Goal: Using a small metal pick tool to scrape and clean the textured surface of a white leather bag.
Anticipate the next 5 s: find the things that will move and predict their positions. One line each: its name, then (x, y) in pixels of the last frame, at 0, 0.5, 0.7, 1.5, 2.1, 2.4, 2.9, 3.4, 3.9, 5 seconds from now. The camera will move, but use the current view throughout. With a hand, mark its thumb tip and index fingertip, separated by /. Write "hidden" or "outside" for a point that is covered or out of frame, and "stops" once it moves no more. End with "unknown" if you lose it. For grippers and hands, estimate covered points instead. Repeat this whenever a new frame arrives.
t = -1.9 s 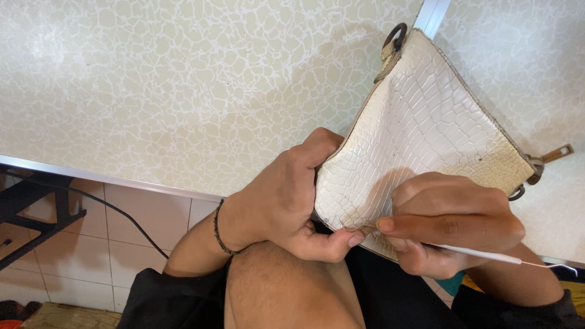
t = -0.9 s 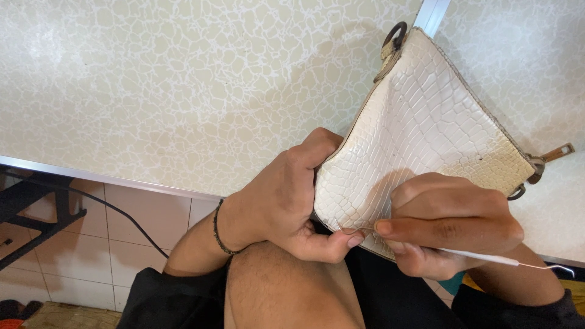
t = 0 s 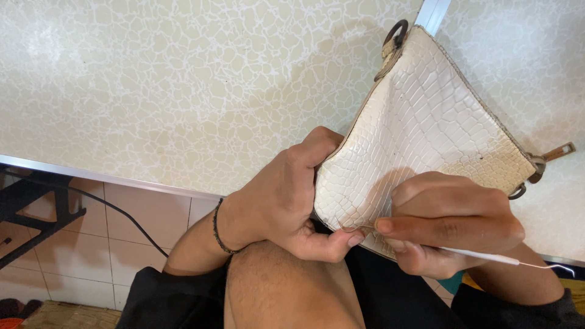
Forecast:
white-handled metal pick tool: (460, 251) (461, 251) (461, 250) (458, 254) (432, 264) (434, 265) stops
right hand: (390, 237)/(381, 225) (390, 237)/(382, 224) (389, 235)/(382, 224) (392, 240)/(383, 226) (370, 240)/(368, 225) (372, 242)/(368, 226) (373, 240)/(370, 226) (375, 243)/(368, 228) (375, 244)/(369, 226) (378, 241)/(371, 225)

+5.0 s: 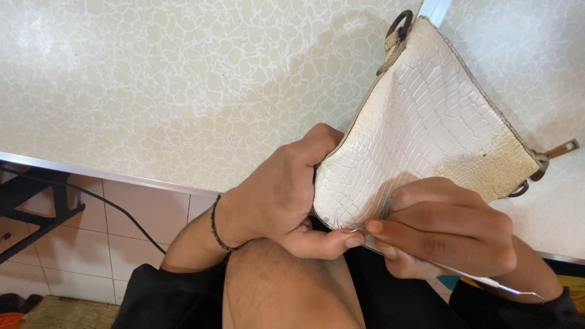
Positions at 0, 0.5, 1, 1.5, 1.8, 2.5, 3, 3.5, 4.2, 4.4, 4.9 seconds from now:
white-handled metal pick tool: (440, 266) (439, 265) (439, 260) (440, 259) (439, 260) (439, 259) (453, 246) (444, 254) (436, 258) stops
left hand: (355, 243)/(349, 162) (354, 245)/(350, 159) (356, 243)/(347, 159) (357, 242)/(349, 157) (355, 240)/(348, 161) (354, 237)/(348, 163) (355, 220)/(346, 158) (335, 230)/(339, 160) (332, 233)/(337, 156) (333, 233)/(337, 159) (333, 234)/(335, 163)
right hand: (379, 240)/(372, 224) (375, 239)/(371, 221) (377, 239)/(374, 221) (375, 237)/(374, 220) (376, 238)/(372, 219) (376, 240)/(374, 222) (412, 230)/(400, 215) (388, 236)/(381, 225) (374, 235)/(370, 220) stops

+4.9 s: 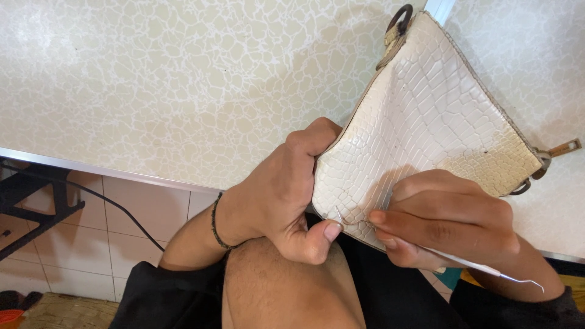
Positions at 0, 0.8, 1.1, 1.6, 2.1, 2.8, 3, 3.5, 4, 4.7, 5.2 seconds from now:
white crocodile-pattern leather bag: (422, 138) (424, 137) (429, 142) (440, 132) (434, 129) (421, 126) (416, 131) stops
white-handled metal pick tool: (441, 253) (465, 228) (468, 230) (477, 190) (477, 175) (456, 185) (451, 185) stops
left hand: (337, 230)/(338, 159) (342, 227)/(345, 147) (352, 235)/(356, 144) (374, 230)/(364, 152) (373, 235)/(353, 146) (354, 217)/(348, 138) (359, 229)/(345, 142) (360, 224)/(342, 145) stops
right hand: (379, 232)/(373, 218) (408, 212)/(406, 207) (412, 224)/(399, 210) (419, 201)/(416, 192) (411, 201)/(437, 188) (398, 198)/(411, 190) (396, 202)/(420, 198) (398, 209)/(418, 199) (398, 214)/(412, 199) (396, 213)/(415, 200) (393, 211)/(416, 200)

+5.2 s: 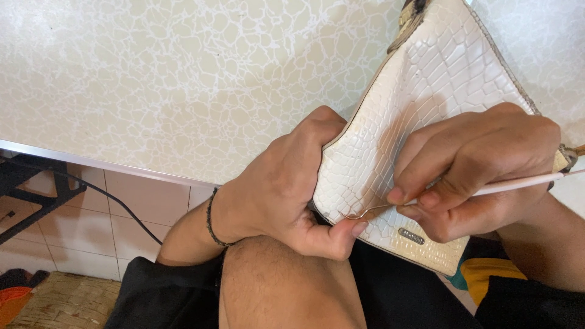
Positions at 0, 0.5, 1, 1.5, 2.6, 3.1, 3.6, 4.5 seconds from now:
white-handled metal pick tool: (467, 192) (466, 192) (467, 191) (475, 189) (463, 187) (466, 188) (472, 210) (470, 200)
right hand: (403, 218)/(430, 207) (403, 219)/(427, 206) (403, 215)/(431, 206) (409, 210)/(430, 198) (393, 205)/(432, 196) (392, 203)/(437, 195) (375, 220)/(424, 217) (379, 214)/(446, 206)

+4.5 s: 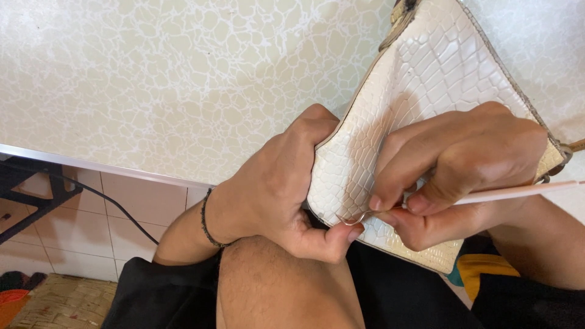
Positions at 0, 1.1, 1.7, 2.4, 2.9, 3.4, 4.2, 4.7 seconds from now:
white-handled metal pick tool: (463, 199) (461, 198) (462, 198) (461, 198) (485, 176) (487, 224) (473, 218) (467, 221)
left hand: (354, 231)/(344, 139) (357, 230)/(347, 139) (356, 231)/(344, 140) (358, 231)/(346, 143) (320, 217)/(343, 149) (367, 246)/(346, 134) (351, 237)/(349, 135) (348, 230)/(346, 135)
right hand: (372, 214)/(438, 206) (371, 215)/(432, 206) (369, 215)/(436, 206) (370, 217)/(430, 206) (419, 189)/(470, 180) (412, 228)/(456, 220) (407, 237)/(426, 217) (392, 228)/(441, 223)

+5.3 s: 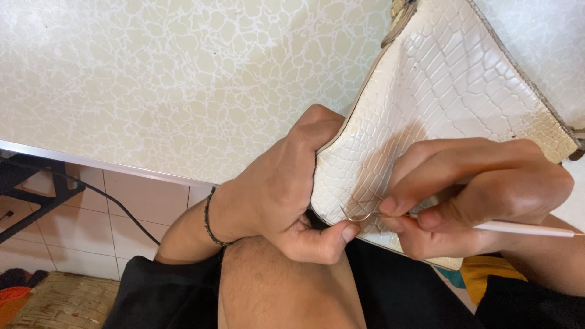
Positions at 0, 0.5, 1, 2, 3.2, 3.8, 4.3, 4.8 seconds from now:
white-handled metal pick tool: (470, 224) (470, 225) (465, 241) (462, 258) (462, 259) (487, 197) (500, 161) (474, 177)
left hand: (351, 232)/(351, 134) (352, 232)/(356, 137) (351, 231)/(353, 134) (353, 231)/(352, 133) (353, 230)/(354, 132) (349, 212)/(351, 125) (321, 157)/(344, 131) (360, 230)/(352, 136)
right hand: (387, 223)/(451, 223) (389, 221)/(436, 225) (393, 250)/(424, 233) (376, 231)/(423, 243) (377, 236)/(420, 243) (415, 219)/(435, 202) (512, 171)/(451, 175) (425, 182)/(430, 174)

